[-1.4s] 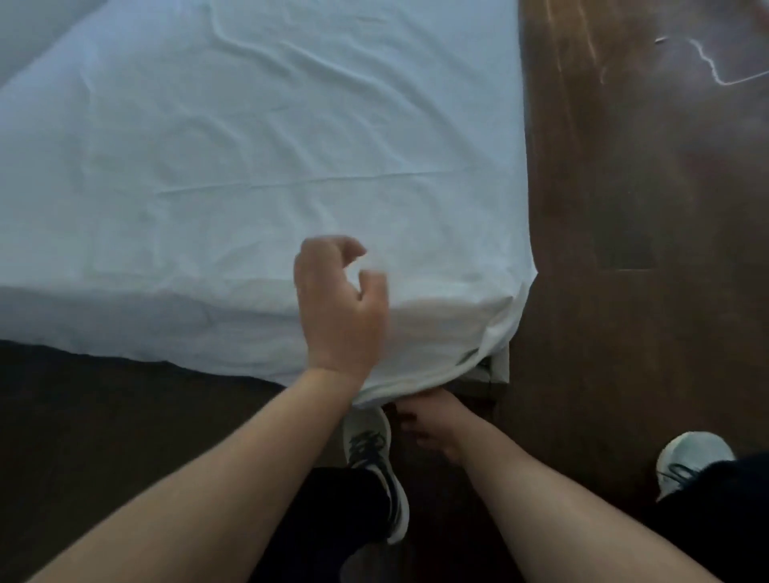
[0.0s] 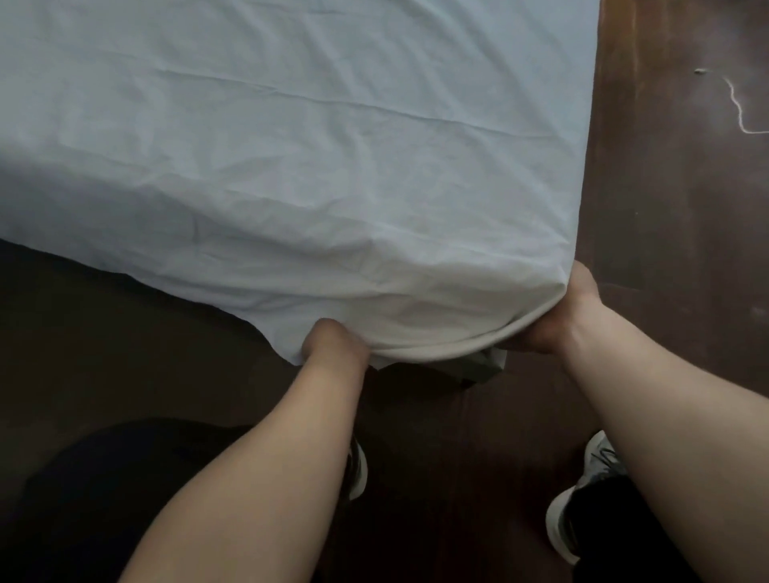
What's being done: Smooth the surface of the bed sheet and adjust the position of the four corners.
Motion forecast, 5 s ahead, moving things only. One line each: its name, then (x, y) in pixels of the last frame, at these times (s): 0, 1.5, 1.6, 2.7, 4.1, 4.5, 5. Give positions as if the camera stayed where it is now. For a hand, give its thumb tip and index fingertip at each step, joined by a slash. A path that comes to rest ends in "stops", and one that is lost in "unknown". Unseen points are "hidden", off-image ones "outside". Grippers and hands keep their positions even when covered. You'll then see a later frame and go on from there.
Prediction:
white bed sheet: (312, 132) (331, 143) (330, 147) (335, 142) outside outside outside
left hand: (356, 331)/(344, 318) (371, 316)/(374, 308) (369, 312)/(370, 305) (354, 276)/(371, 292) (487, 268)/(476, 260) (369, 81)/(336, 51) (314, 189)/(281, 149)
right hand: (541, 244)/(500, 249) (523, 264)/(504, 284) (517, 277)/(506, 294) (536, 243)/(514, 264) (533, 259)/(550, 270) (533, 106)/(531, 98) (465, 152)/(477, 114)

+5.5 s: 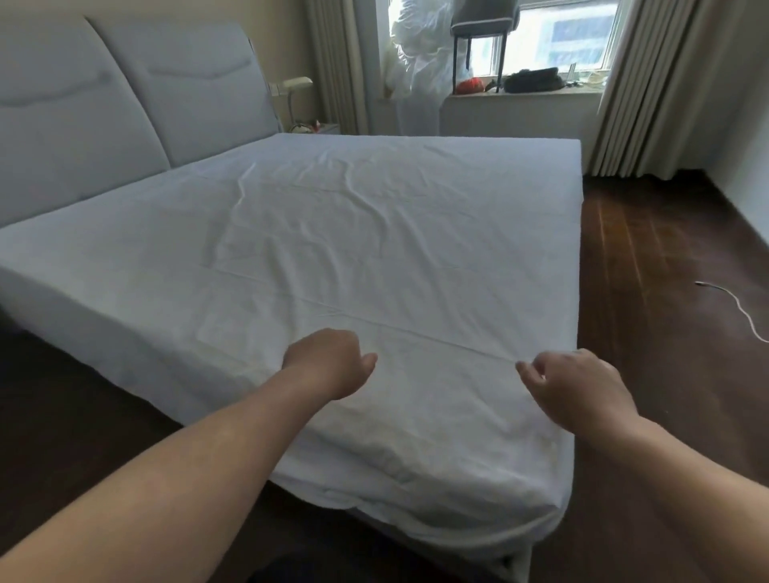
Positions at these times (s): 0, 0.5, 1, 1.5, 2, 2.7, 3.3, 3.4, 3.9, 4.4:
white bed sheet: (342, 234) (389, 213) (314, 225) stops
left hand: (373, 349)/(346, 355) (463, 289)/(444, 267) (562, 192)/(541, 187) outside outside outside (559, 1)/(539, 12) (558, 4)/(540, 15) (567, 5)/(553, 15) (545, 39)/(540, 48)
right hand: (522, 358)/(541, 386) (491, 265)/(497, 250) (606, 182)/(600, 172) outside outside outside outside/(555, 8) (565, 4)/(550, 14) (551, 12)/(536, 22) (525, 43)/(515, 52)

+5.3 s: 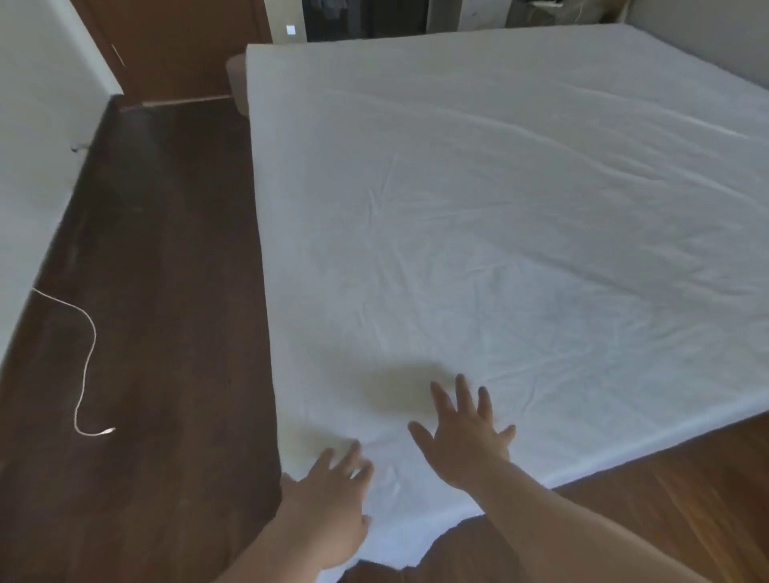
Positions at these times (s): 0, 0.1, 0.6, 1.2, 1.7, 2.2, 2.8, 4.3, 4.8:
white bed sheet: (511, 204) (498, 221) (505, 251) (443, 268) (451, 265) (451, 319) (452, 380) (397, 559) (386, 543)
left hand: (368, 507)/(376, 453) (354, 529)/(365, 469) (347, 515)/(340, 505) (327, 449)/(344, 402) (322, 354)/(318, 341) (308, 315)/(292, 300) (346, 430)/(339, 385) outside outside
right hand: (412, 421)/(435, 377) (386, 463)/(414, 407) (384, 546)/(399, 467) (328, 449)/(345, 407) (333, 413)/(343, 395) (352, 367)/(369, 350) (372, 452)/(391, 412) outside outside

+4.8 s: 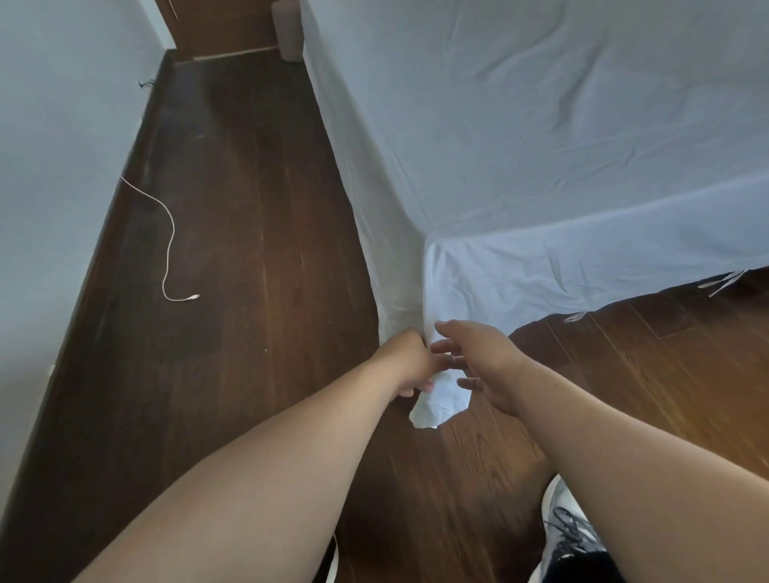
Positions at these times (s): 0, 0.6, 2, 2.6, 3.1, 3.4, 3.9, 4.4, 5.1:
white bed sheet: (547, 126) (544, 164) (541, 158) (535, 178) (516, 193) (511, 192) (523, 178) (534, 184) (601, 87)
left hand: (452, 358)/(440, 358) (467, 367)/(457, 372) (429, 275)/(427, 278) (415, 255)/(427, 279) (411, 265)/(427, 286) (413, 261)/(430, 280) (425, 238)/(435, 256) (415, 270)/(420, 282) (466, 259)/(477, 222)
right hand: (438, 326)/(434, 335) (454, 332)/(465, 344) (495, 322)/(483, 331) (510, 293)/(505, 287) (501, 279)/(453, 315) (501, 273)/(457, 300) (566, 257)/(535, 249) (557, 308)/(595, 321) (504, 252)/(502, 203)

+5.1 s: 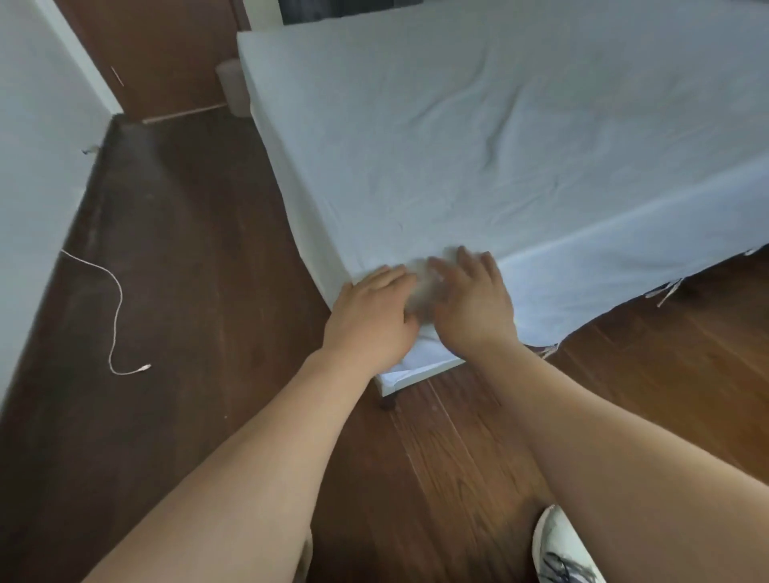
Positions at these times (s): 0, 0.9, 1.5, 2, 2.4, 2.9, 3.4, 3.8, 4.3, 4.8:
white bed sheet: (505, 138) (561, 146) (578, 94) (542, 113) (547, 98) (547, 98) (547, 98) (547, 98) (560, 105) (567, 108)
left hand: (407, 310)/(415, 270) (501, 288)/(541, 267) (525, 197)/(516, 166) (487, 252)/(459, 212) (572, 219)/(516, 187) outside (676, 133)/(632, 126) (645, 146)/(616, 132) (709, 171)/(693, 158) (730, 170)/(711, 178)
right hand: (444, 297)/(436, 249) (557, 303)/(597, 275) (580, 156)/(583, 140) (577, 214)/(606, 225) outside outside outside (752, 126)/(757, 109) outside/(762, 136) outside

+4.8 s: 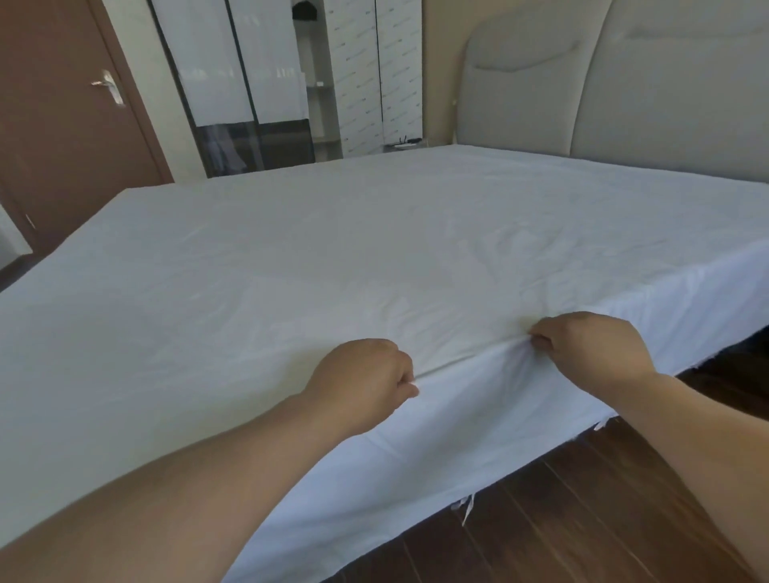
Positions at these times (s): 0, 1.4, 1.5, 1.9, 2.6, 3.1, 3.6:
white bed sheet: (361, 264) (350, 271) (370, 251) (370, 251) (370, 251) (533, 186) (573, 195)
left hand: (416, 380)/(402, 387) (410, 476)/(382, 436) (448, 500)/(422, 461) (559, 354)/(548, 314) (574, 250)/(544, 234) (632, 274)/(581, 258) (764, 280)/(702, 280)
right hand: (539, 336)/(538, 344) (465, 390)/(463, 376) (493, 399)/(491, 381) (672, 358)/(677, 313) (662, 251)/(661, 230) (645, 262)/(638, 255) (751, 305)/(755, 277)

